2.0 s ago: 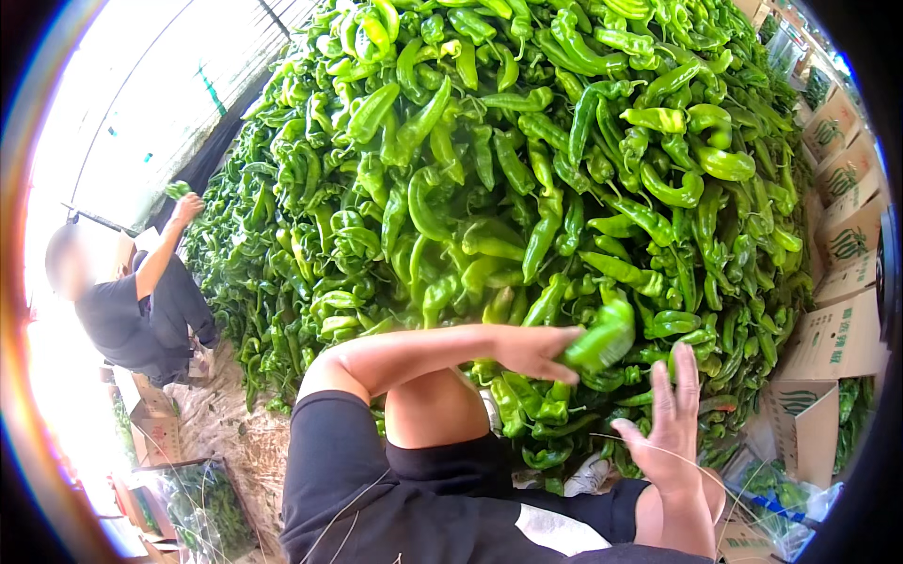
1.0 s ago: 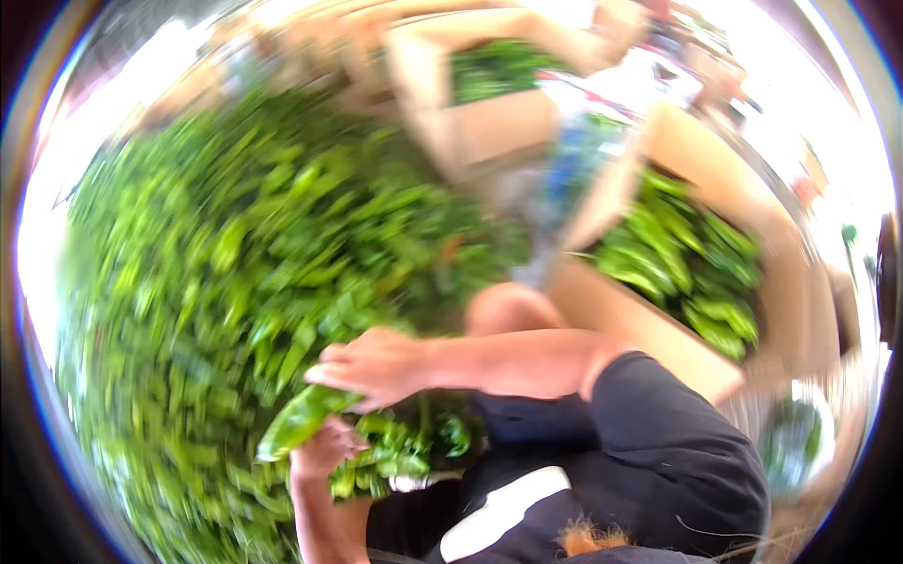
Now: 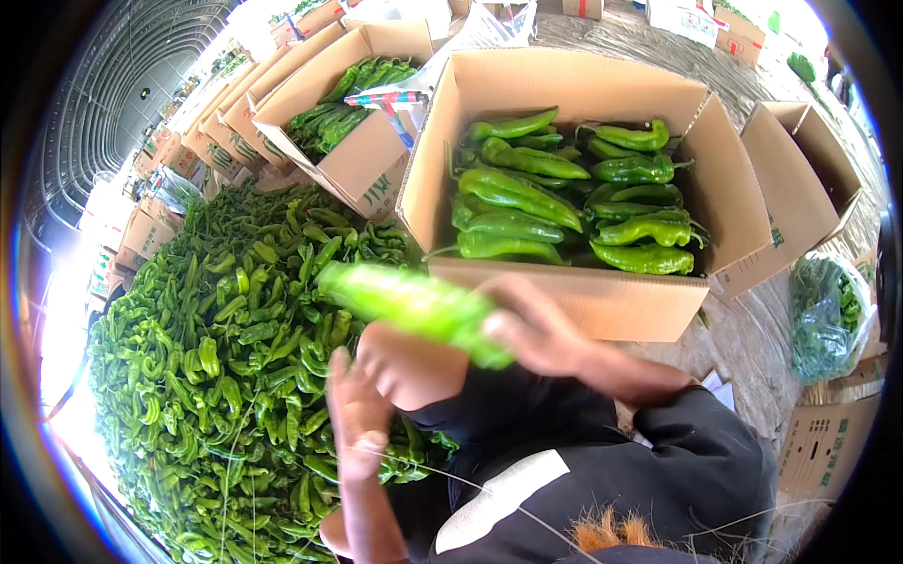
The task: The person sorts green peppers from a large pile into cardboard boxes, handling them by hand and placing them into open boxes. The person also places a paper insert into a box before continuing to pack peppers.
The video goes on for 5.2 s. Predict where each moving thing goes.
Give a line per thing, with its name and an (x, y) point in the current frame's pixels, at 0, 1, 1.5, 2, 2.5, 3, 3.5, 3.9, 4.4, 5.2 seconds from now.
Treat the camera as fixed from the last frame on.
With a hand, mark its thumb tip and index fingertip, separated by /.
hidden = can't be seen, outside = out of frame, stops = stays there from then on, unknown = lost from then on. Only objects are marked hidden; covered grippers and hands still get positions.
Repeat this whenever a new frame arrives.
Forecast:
large long green pepper: (412, 310) (366, 438) (318, 442) (380, 440) (404, 449) (409, 415) (584, 233) (615, 144) (611, 122) (618, 151)
cardboard box packed with peppers: (567, 197) (573, 186) (571, 174) (557, 191) stops
short green pepper: (631, 137) (631, 137) (631, 137) (631, 137) (620, 135) (622, 133) (607, 121) stops
left hand: (383, 423)/(349, 352) (392, 478)/(395, 418) (323, 455)/(331, 423) (407, 466)/(399, 416) (438, 468)/(421, 426) (442, 450)/(433, 395) (541, 234)/(557, 238) (529, 326)/(544, 303) (554, 351)/(564, 325) (527, 385)/(537, 367)
right hand: (487, 330)/(477, 297) (651, 249)/(660, 252) (657, 236)/(687, 233) (660, 145)/(639, 125) (655, 148)/(648, 117) (660, 147)/(666, 130) (619, 219)/(593, 193) (642, 161)/(636, 124) (627, 139)/(616, 99) (648, 166)/(640, 135)

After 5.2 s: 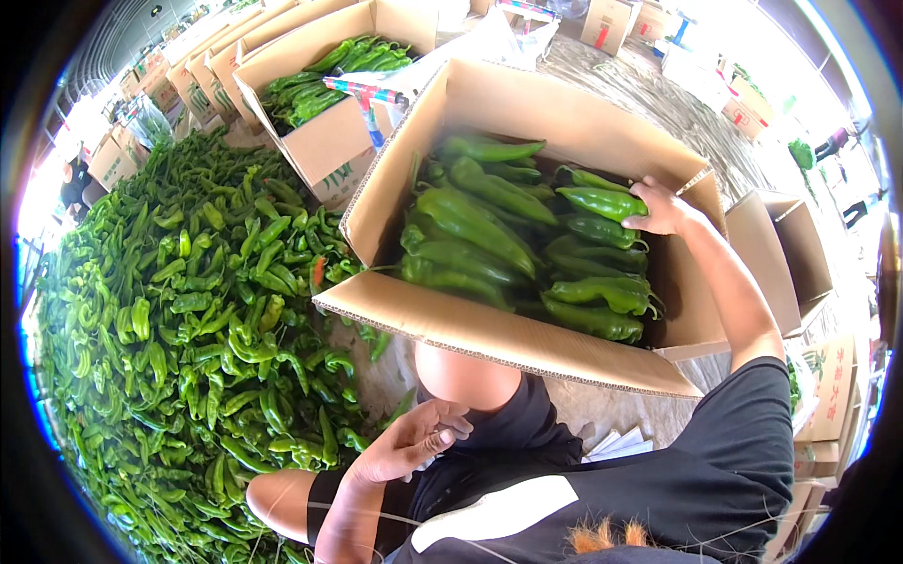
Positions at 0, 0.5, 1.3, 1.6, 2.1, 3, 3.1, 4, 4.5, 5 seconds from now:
cardboard box packed with peppers: (525, 233) (525, 233) (525, 233) (525, 233) (525, 233) (529, 241) (540, 240) (548, 214) (568, 183) (564, 180)
empty cardboard box with vent holes: (780, 259) (780, 259) (780, 259) (780, 259) (780, 259) (780, 259) (780, 259) (780, 259) (780, 259) (758, 285)
left hand: (451, 434)/(465, 411) (453, 428)/(464, 409) (448, 436)/(454, 421) (477, 420)/(482, 402) (285, 393)/(290, 376) (274, 543)/(302, 539) (272, 539)/(312, 533) (422, 270)/(417, 230) (519, 254)/(464, 190) (503, 249)/(496, 220)
right hand: (630, 225)/(631, 191) (621, 203)/(622, 167) (622, 187)/(640, 168) (610, 187)/(625, 166) (632, 383)/(685, 338) (657, 274)/(653, 267) (664, 276)/(661, 267) (693, 278)/(688, 276) (668, 240)/(707, 232) (782, 309)/(788, 304)

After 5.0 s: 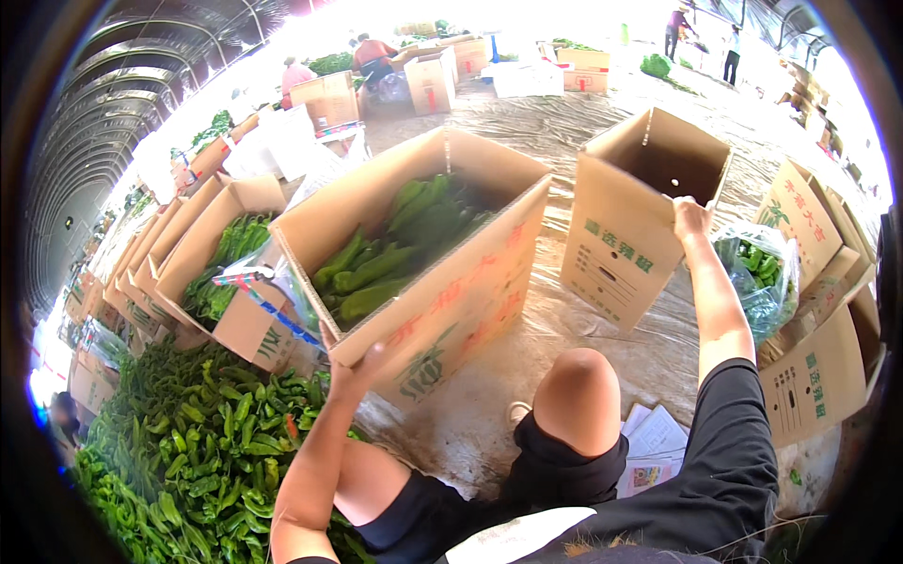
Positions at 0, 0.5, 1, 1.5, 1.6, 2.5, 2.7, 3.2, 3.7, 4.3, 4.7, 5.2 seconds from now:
cardboard box packed with peppers: (416, 261) (409, 269) (409, 276) (399, 283) (399, 283) (408, 278) (413, 276) (425, 259) (411, 258) (416, 215) stops
empty cardboard box with vent holes: (642, 214) (651, 274) (635, 314) (627, 321) (626, 318) (644, 311) (635, 309) (641, 300) (625, 309) (642, 308) (612, 296) (505, 313)
left hand: (376, 347)/(365, 327) (373, 339)/(357, 319) (393, 341)/(329, 329) (399, 334)/(332, 321) (397, 333)/(333, 319) (377, 334)/(311, 316) (391, 324)/(328, 312) (491, 287)/(422, 275) (489, 299)/(419, 269) (416, 390)/(406, 371) (403, 389)/(396, 376) (386, 339)/(380, 327)
right hand: (676, 214)/(678, 205) (705, 330)/(716, 316) (698, 353)/(717, 340) (689, 361)/(710, 351) (689, 365)/(710, 357) (685, 360)/(703, 348) (682, 363)/(697, 355) (687, 355)/(702, 346) (679, 365)/(702, 360) (646, 330)/(661, 307) (584, 296)/(597, 278) (397, 343)/(418, 337)

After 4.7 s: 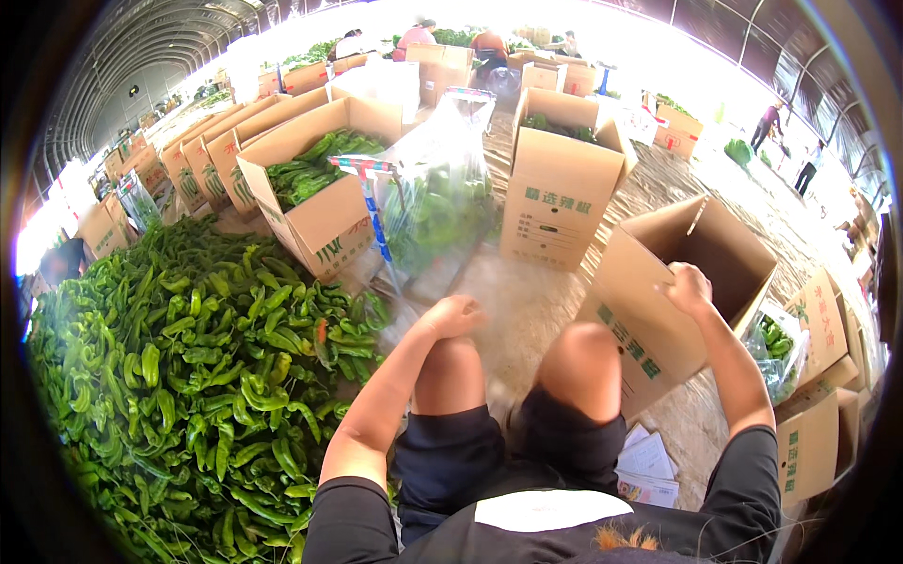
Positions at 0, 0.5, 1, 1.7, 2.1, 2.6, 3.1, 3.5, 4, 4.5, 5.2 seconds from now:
empty cardboard box with vent holes: (674, 299) (595, 280) (552, 244) (534, 274) (525, 273) (543, 281) (551, 242) (503, 221) (493, 304) (498, 316) (520, 324)
left hand: (484, 316)/(475, 307) (519, 250)/(496, 250) (495, 296)/(433, 253) (469, 410)/(458, 364) (468, 375)/(452, 357) outside outside (427, 556)/(424, 554) (346, 561)/(341, 557) (449, 403)/(442, 362) (560, 385)/(563, 362)
right hand: (657, 288)/(669, 279) (516, 262)/(530, 267) (446, 165)/(451, 184) (532, 387)/(531, 359) (540, 337)/(524, 286) (533, 307)/(516, 268) (529, 305)/(516, 278) (483, 330)/(476, 293) (436, 388)/(431, 353) (553, 451)/(550, 440) (588, 495)/(605, 468)

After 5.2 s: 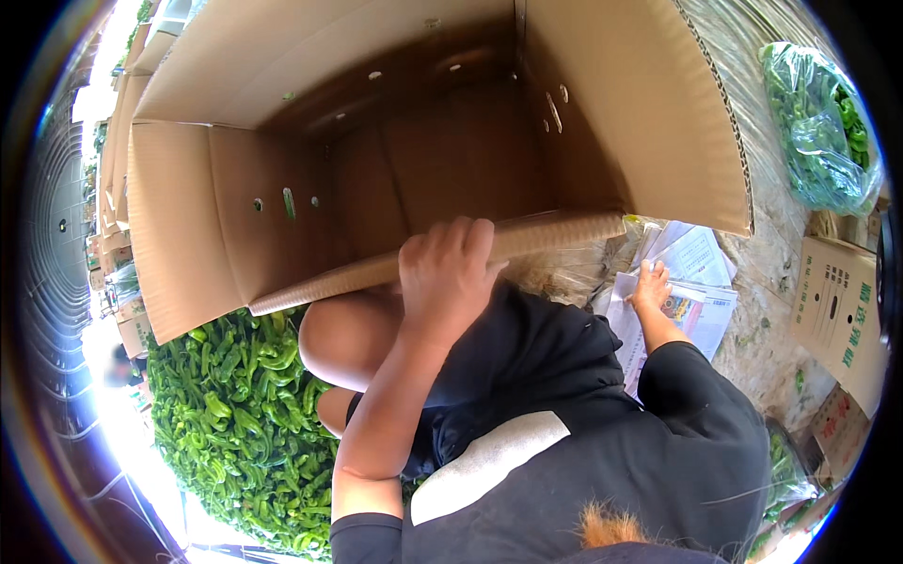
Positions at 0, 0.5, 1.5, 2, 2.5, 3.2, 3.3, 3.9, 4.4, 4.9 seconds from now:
empty cardboard box with vent holes: (423, 155) (421, 159) (394, 153) (356, 118) stops
newspaper sheet: (674, 317) (639, 292) (649, 246) (579, 430) (324, 526) (299, 442) (301, 424) (234, 329) (386, 112) (443, 150)
left hand: (498, 267)/(485, 235) (499, 264)/(484, 234) (505, 259)/(488, 232) (586, 405)/(575, 372) (374, 447)/(383, 443) (333, 376)/(343, 369) (343, 374)/(341, 356) (219, 322)/(213, 291) (266, 179)/(256, 160) (342, 166)/(330, 155)
right hand: (629, 301)/(645, 263) (625, 233)/(625, 221) (661, 247)/(664, 246) (592, 392)/(601, 369) (414, 508)/(390, 434) (319, 409)/(349, 351) (316, 362)/(341, 336) (258, 90)/(294, 94) (579, 48)/(581, 36) (576, 129)/(577, 120)

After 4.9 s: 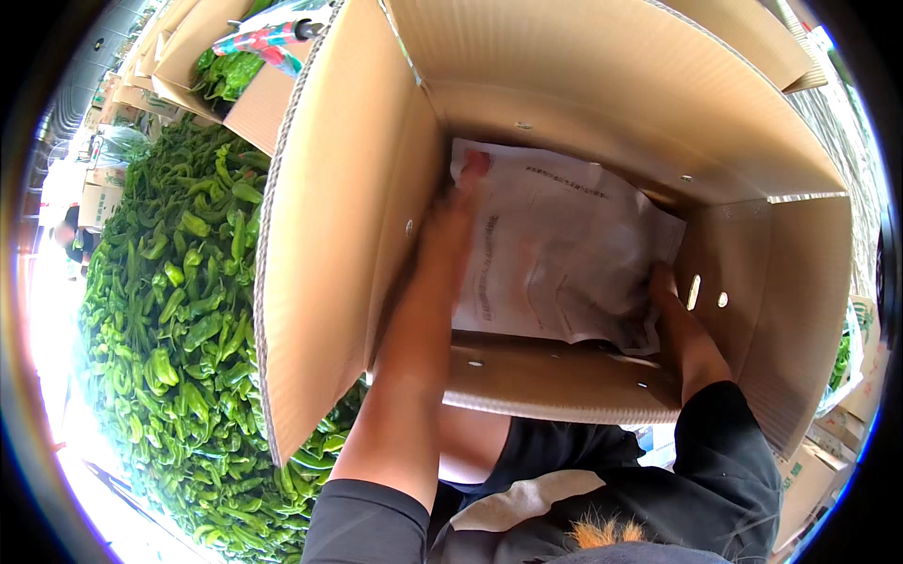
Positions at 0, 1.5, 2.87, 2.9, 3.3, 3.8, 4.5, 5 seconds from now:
empty cardboard box with vent holes: (550, 233) (505, 340) (313, 442) stops
newspaper sheet: (562, 247) (557, 297) hidden hidden hidden hidden hidden hidden
slender wavy green pepper: hidden hidden (303, 450) (303, 450) (313, 487) (338, 492) (332, 490) (333, 481)
long tapered green pepper: hidden hidden (264, 395) (264, 395) (264, 395) (269, 411) (321, 472) (322, 463)
light green pepper: hidden hidden (282, 399) (282, 399) (282, 399) (282, 399) (282, 399) (295, 463)
left hand: (472, 209)/(457, 186) (473, 359)/(453, 354) (336, 458)/(340, 461) (330, 460)/(332, 464) (321, 491)/(313, 474) (325, 500)/(327, 472) (327, 494)/(320, 463) (319, 487)/(319, 454)
right hand: (652, 276)/(654, 267) (557, 320)/(550, 268) (315, 430)/(298, 426) (322, 423)/(303, 421) (308, 416)/(283, 405) (268, 413)/(259, 417) (287, 398)/(266, 387) (313, 465)/(290, 454)

